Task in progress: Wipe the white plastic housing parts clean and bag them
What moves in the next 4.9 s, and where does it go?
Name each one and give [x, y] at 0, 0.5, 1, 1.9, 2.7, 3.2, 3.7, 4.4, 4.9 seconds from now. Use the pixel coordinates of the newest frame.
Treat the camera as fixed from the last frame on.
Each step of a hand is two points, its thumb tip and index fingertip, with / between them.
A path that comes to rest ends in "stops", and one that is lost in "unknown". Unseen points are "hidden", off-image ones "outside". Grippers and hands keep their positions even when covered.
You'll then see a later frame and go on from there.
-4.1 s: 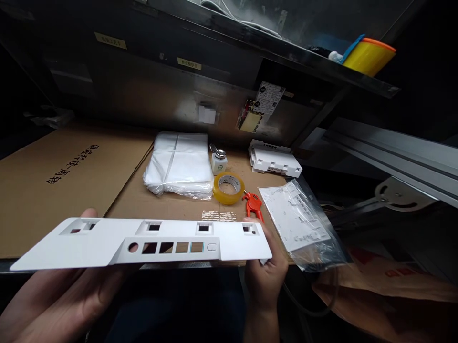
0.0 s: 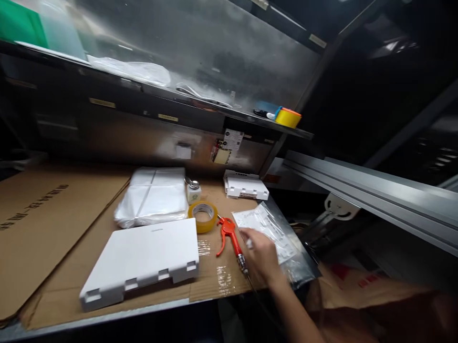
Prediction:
white plastic housing cover: [143, 261] [143, 261] [143, 261] [143, 261] [143, 261] [151, 255] [123, 267] [123, 262] [121, 265]
white housing in clear plastic bag: [268, 233] [269, 237] [119, 257] [105, 256] [278, 221] [259, 231] stops
small white wiping cloth: [249, 244] [304, 252] hidden hidden [310, 250] [262, 254] hidden hidden hidden
right hand: [248, 238]/[240, 229] [293, 241]/[296, 245] [208, 256]/[201, 266] [207, 254]/[198, 252] [293, 233]/[302, 237] [253, 247]/[254, 233] [202, 240]/[199, 232] [205, 244]/[202, 236] [206, 246]/[201, 235]

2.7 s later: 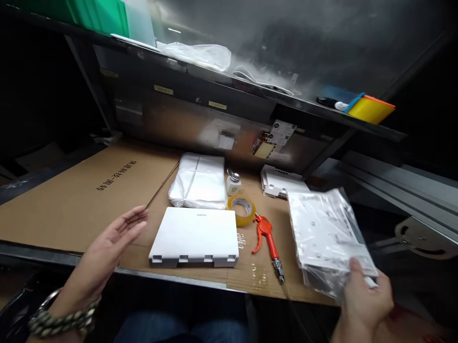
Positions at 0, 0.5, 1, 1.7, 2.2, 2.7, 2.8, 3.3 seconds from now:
white plastic housing cover: [195, 236] [197, 237] [180, 243] [185, 242] stops
white housing in clear plastic bag: [329, 236] [311, 245] stops
small white wiping cloth: [370, 282] [308, 269] hidden hidden hidden hidden hidden hidden
left hand: [145, 221]/[147, 209] [173, 238]/[177, 232] unknown
right hand: [348, 256]/[359, 262] [297, 258]/[299, 243] [248, 239]/[246, 231] [250, 243]/[248, 235] [251, 245]/[248, 235] [249, 245]/[248, 233] stops

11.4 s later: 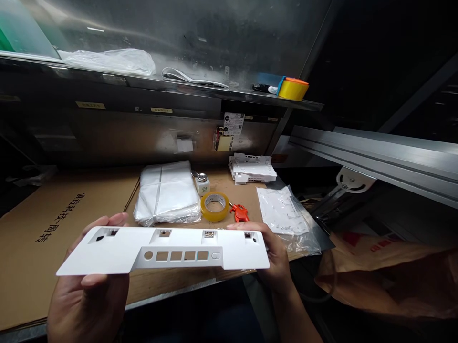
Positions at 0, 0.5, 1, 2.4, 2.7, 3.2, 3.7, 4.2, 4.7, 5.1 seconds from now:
white plastic housing cover: [168, 250] [164, 248] [154, 254] [152, 261] [154, 259] [157, 249] [115, 251] [150, 229] [143, 231] [137, 233]
small white wiping cloth: hidden hidden hidden [233, 252] [238, 248] [244, 241] [222, 195] [207, 178] [218, 173] [207, 171]
right hand: [243, 244]/[237, 229] [239, 242]/[234, 228] [225, 247]/[219, 233] [216, 247]/[212, 243] [224, 240]/[220, 234] [227, 233]/[232, 225] [209, 194]/[211, 191] [199, 181]/[202, 176] [215, 176]/[215, 171] [208, 171]/[204, 166]

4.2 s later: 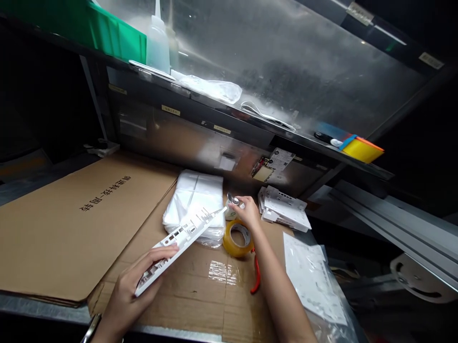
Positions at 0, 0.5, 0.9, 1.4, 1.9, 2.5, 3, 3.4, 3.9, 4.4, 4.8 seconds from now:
white plastic housing cover: [180, 243] [176, 244] [171, 246] [165, 248] [182, 258] [192, 267] [186, 274] [190, 273] [187, 278] [194, 277] [192, 272]
small white wiping cloth: [240, 204] [252, 203] [243, 197] [244, 197] [189, 278] [228, 262] [290, 235] [256, 264] [232, 266] [178, 320] [198, 302]
right hand: [231, 204]/[234, 199] [249, 204]/[249, 199] [244, 197]/[240, 191] [243, 198]/[241, 195] [196, 280]/[195, 272] [223, 275]/[219, 273] [288, 234]/[288, 234] [255, 271]/[254, 258] [234, 273]/[233, 263] [192, 320]/[189, 315] [200, 305]/[194, 305]

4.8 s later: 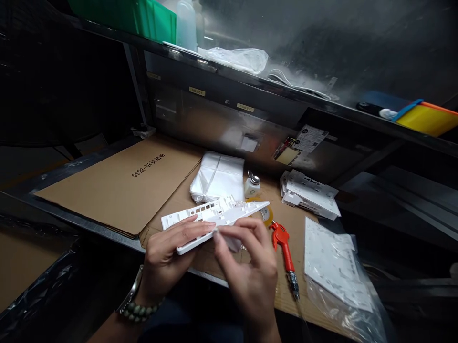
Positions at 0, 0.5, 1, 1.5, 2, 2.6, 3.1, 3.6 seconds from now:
white plastic housing cover: [213, 218] [219, 221] [219, 219] [205, 205] [204, 206] [187, 212] [180, 223] hidden
small white wiping cloth: [218, 234] [269, 221] [242, 242] [186, 258] [201, 254] [273, 228] [267, 223] [264, 206]
left hand: [202, 240]/[213, 232] [202, 238]/[213, 232] [174, 195]/[204, 193] [181, 195]/[186, 182] [177, 197]/[179, 185] [149, 196]/[169, 187] [141, 207]/[162, 197] unknown
right hand: [220, 238]/[215, 235] [257, 221]/[256, 217] [239, 242]/[240, 232] [185, 259]/[182, 250] [194, 255]/[189, 250] [267, 226]/[265, 222] [262, 221]/[258, 218] [263, 202]/[259, 198]

